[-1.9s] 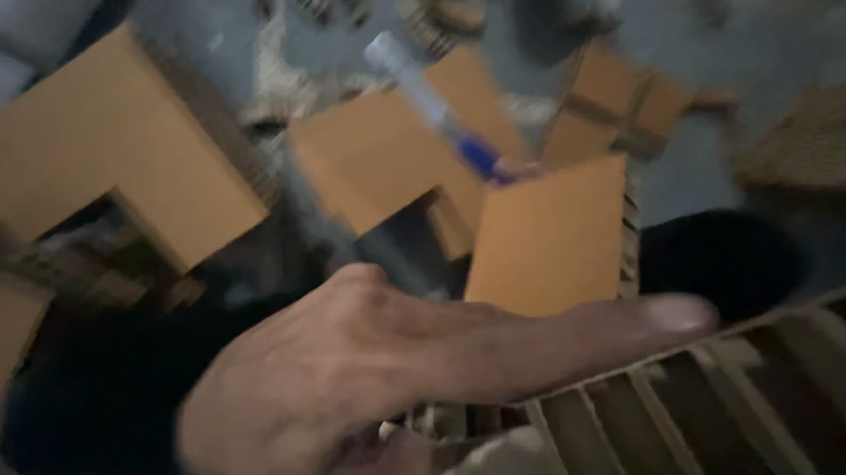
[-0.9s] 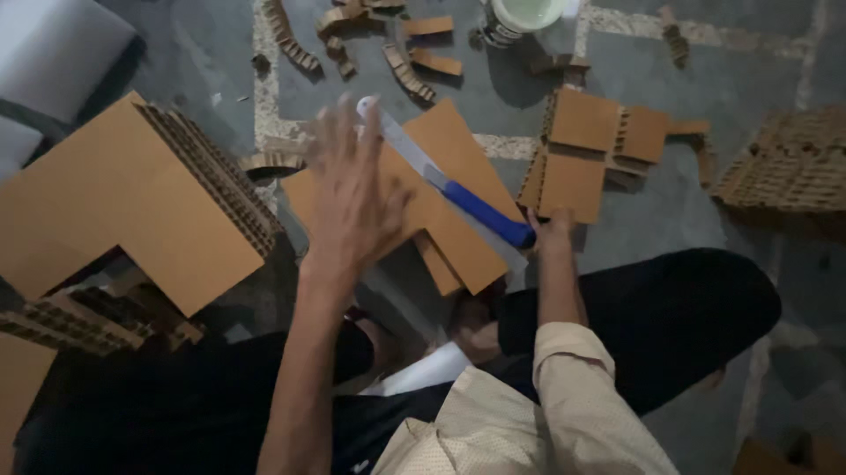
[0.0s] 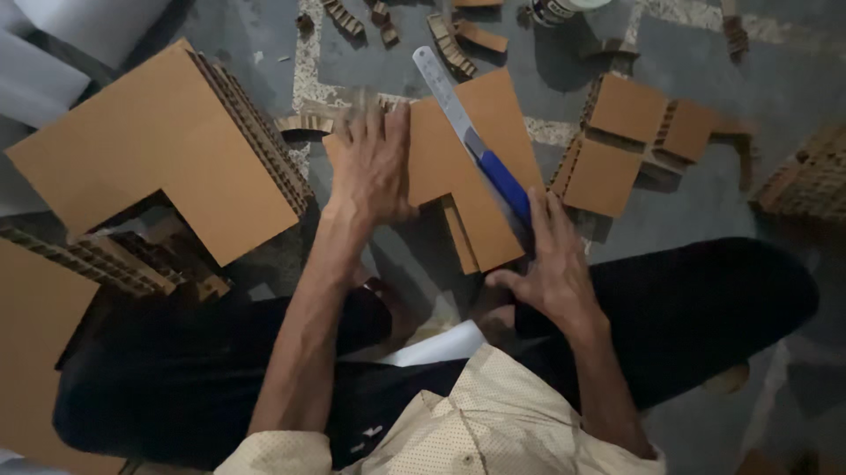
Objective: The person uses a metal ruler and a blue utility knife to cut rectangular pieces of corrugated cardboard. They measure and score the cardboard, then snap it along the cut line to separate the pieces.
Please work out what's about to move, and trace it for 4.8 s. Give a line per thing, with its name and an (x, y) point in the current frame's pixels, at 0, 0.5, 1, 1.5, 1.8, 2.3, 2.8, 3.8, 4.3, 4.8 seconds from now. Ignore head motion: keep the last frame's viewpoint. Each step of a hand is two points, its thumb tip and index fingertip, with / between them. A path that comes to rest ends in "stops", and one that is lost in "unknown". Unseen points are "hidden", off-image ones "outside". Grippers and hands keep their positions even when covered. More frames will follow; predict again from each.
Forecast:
blue utility knife: (502, 182) (502, 182) (502, 182) (502, 182) (502, 182) (491, 194) (517, 247) (417, 183) (383, 155) (372, 133)
left hand: (413, 210)/(397, 106) (408, 216)/(395, 108) (404, 222)/(402, 114) (459, 174)/(394, 41) (480, 326)/(398, 140) (416, 224)/(395, 117) (410, 218)/(396, 116) (422, 221)/(399, 121) stops
right hand: (489, 285)/(539, 189) (504, 248)/(534, 198) (513, 261)/(535, 203) (512, 264)/(535, 207) (505, 266)/(537, 203) (515, 224)/(525, 190) (510, 273)/(554, 216) (461, 196)/(465, 163) (444, 170)/(443, 140) (434, 149)/(433, 122)

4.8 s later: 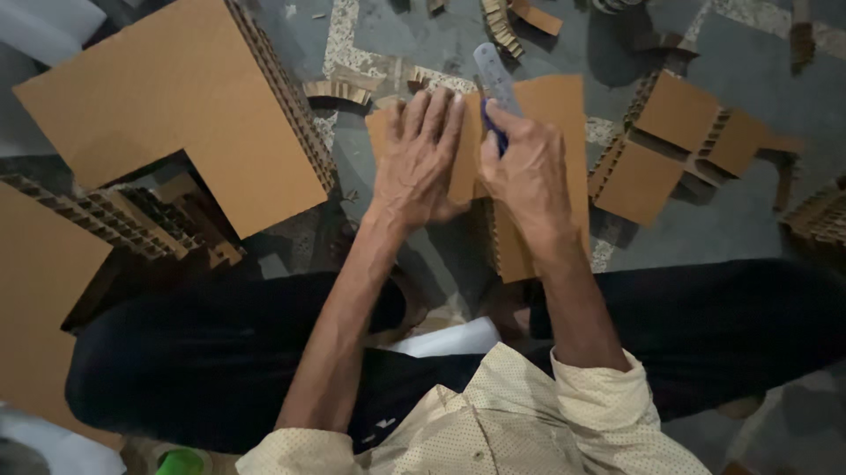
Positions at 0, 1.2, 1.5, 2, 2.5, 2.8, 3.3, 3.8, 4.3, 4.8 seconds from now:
metal ruler: (506, 100) (506, 100) (527, 149) (501, 175) (495, 189) (494, 188) (495, 189) (493, 171) stops
blue utility knife: (494, 129) (525, 288) (623, 263) (552, 300) (537, 301) (535, 304) (534, 301) stops
left hand: (459, 203)/(452, 96) (462, 201)/(450, 97) (477, 219)/(453, 94) (479, 217)/(469, 101) (478, 206)/(477, 102) (479, 209)/(477, 100) (479, 211)/(478, 99) (485, 215)/(474, 95) (481, 216)/(480, 102) (483, 217)/(481, 101)
right hand: (491, 133)/(492, 103) (507, 284)/(509, 254) (577, 249)/(610, 253) (521, 289)/(530, 265) (514, 292)/(520, 268) stops

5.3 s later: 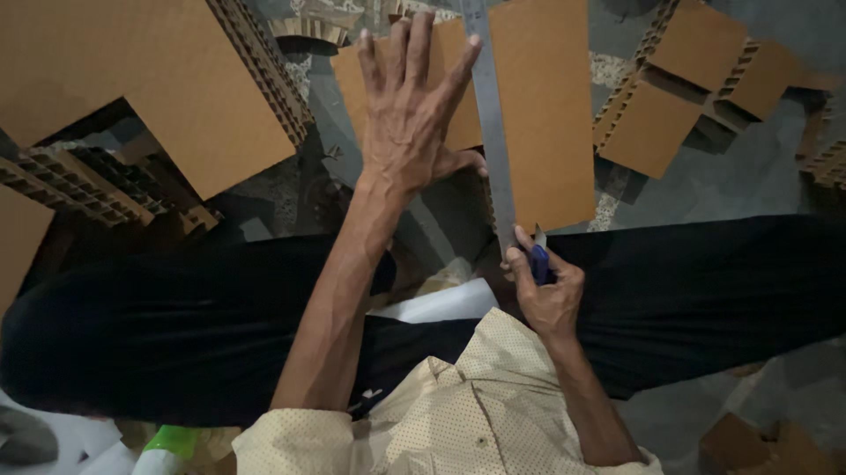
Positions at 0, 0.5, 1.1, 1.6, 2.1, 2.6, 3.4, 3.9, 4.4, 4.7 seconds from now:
metal ruler: (492, 124) (491, 137) (490, 138) (491, 137) (492, 134) (492, 130) (496, 130) (500, 137) (502, 110) (500, 107)
blue utility knife: (539, 263) (541, 265) (542, 267) (541, 268) (541, 266) (539, 264) (538, 262) (537, 264) (551, 257) (538, 128)
right hand: (512, 252)/(519, 229) (512, 253)/(518, 231) (514, 254)/(519, 231) (512, 254)/(519, 231) (512, 253)/(518, 230) (511, 252)/(518, 229) (510, 251)/(516, 226) (513, 251)/(518, 228) (533, 256)/(545, 224) (535, 149)/(550, 103)

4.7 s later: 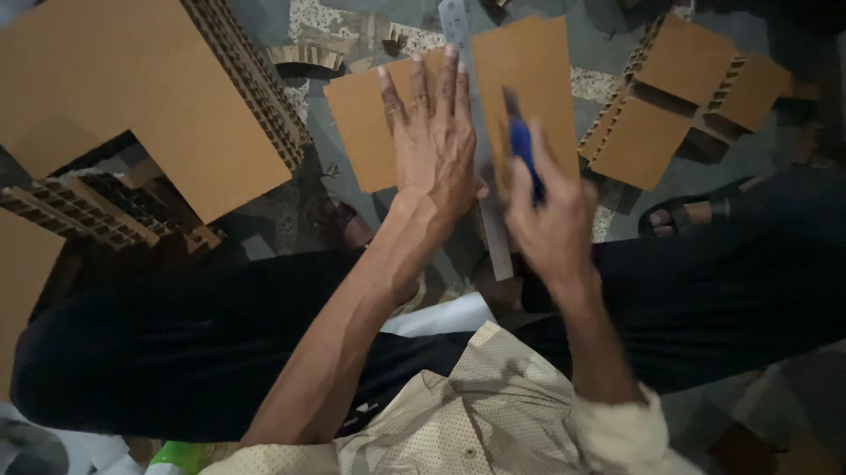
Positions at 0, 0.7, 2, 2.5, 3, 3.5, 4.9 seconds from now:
metal ruler: (478, 137) (478, 139) (479, 156) (511, 142) (529, 143) stops
blue utility knife: (524, 152) (492, 93) (549, 324) (566, 253) (584, 220) (495, 102) (528, 285)
left hand: (477, 196)/(459, 71) (459, 168)/(462, 67) (474, 187)/(456, 66) (467, 192)/(446, 64) (465, 187)/(445, 67) (461, 183)/(442, 68) (459, 174)/(440, 63)
right hand: (521, 172)/(535, 128) (496, 103)/(496, 61) (547, 323)/(549, 292) (542, 252)/(567, 240) (566, 219)/(582, 190) (493, 109)/(502, 71) (526, 295)/(523, 262)

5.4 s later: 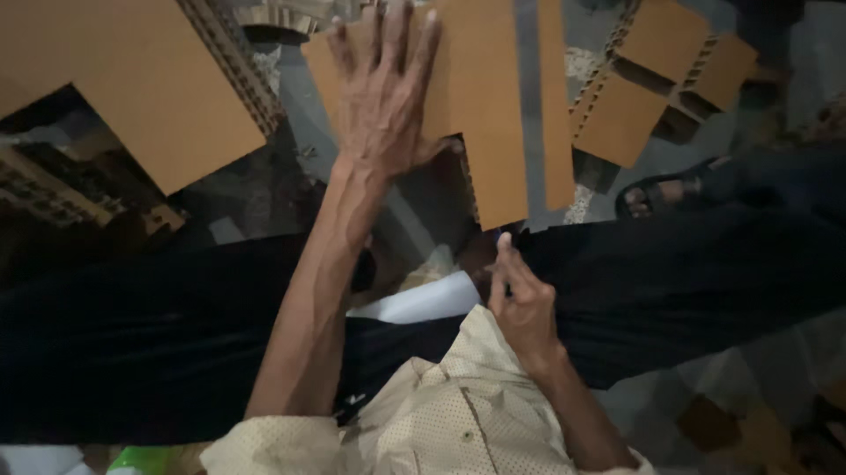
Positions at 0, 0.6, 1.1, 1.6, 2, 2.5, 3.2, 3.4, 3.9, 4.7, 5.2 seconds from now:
metal ruler: (531, 106) (531, 106) (531, 106) (531, 106) (531, 106) (531, 106) (522, 70) (515, 112) (498, 68) outside (506, 26)
blue utility knife: (508, 261) (508, 138) (476, 62) (470, 63) (471, 68) (528, 239) (598, 185) (579, 230) (548, 192) (541, 81) (540, 132)
L-shaped honeycomb cardboard piece: (463, 77) (463, 77) (463, 77) (463, 77) (463, 77) (463, 77) (467, 74) (460, 86) (461, 101) (446, 13) (462, 26)
left hand: (445, 139)/(432, 16) (448, 159)/(420, 23) (438, 145)/(430, 16) (436, 151)/(421, 15) (435, 150)/(424, 14) (440, 145)/(423, 10) (473, 156)/(402, 45) (479, 163)/(369, 80) (472, 262)/(485, 151) (449, 175)/(468, 62) (478, 210)/(462, 84)
right hand: (503, 270)/(509, 236) (506, 151)/(516, 106) (477, 70)/(484, 26) (472, 72)/(478, 33) (471, 76)/(474, 36) (525, 250)/(529, 215) (565, 184)/(582, 188) (553, 223)/(564, 210) (521, 181)/(534, 170) (507, 87)/(524, 78) (514, 128)/(520, 110)

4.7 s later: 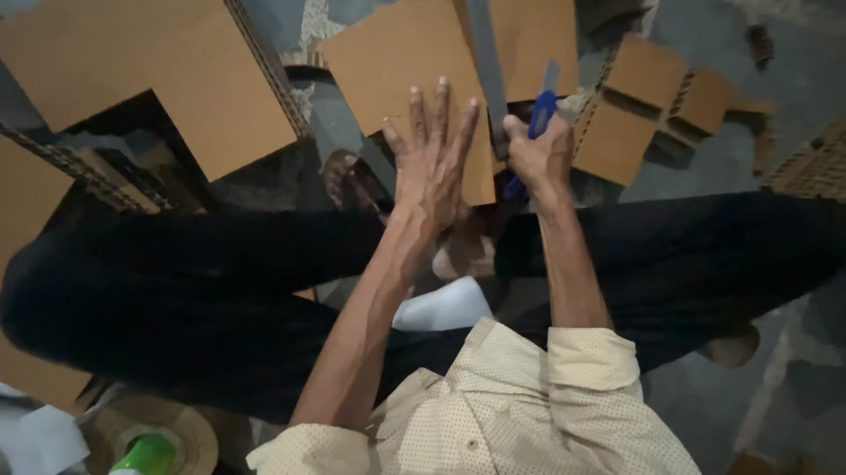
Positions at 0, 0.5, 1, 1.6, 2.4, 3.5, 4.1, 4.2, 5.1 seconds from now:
metal ruler: (486, 46) (506, 71) (507, 79) (503, 83) (501, 84) (499, 85) (506, 95) (505, 94) (546, 83)
blue utility knife: (541, 119) (539, 161) (542, 185) (538, 187) (537, 186) (520, 63) (532, 53) (534, 66) (584, 163)
L-shaped honeycomb cardboard piece: (456, 59) (469, 69) (480, 79) stops
left hand: (456, 199)/(474, 99) (482, 230)/(468, 118) (497, 145)/(481, 28) (496, 148)/(463, 21) (497, 149)/(497, 43) (491, 144)/(501, 44) (490, 140)/(507, 39) (490, 151)/(504, 45) (483, 237)/(479, 123)
right hand: (510, 123)/(526, 116) (515, 157)/(521, 142) (518, 175)/(522, 154) (514, 177)/(520, 153) (512, 176)/(516, 150) (518, 68)/(528, 35) (529, 57)/(533, 23) (534, 63)/(535, 33) (561, 160)/(571, 148)

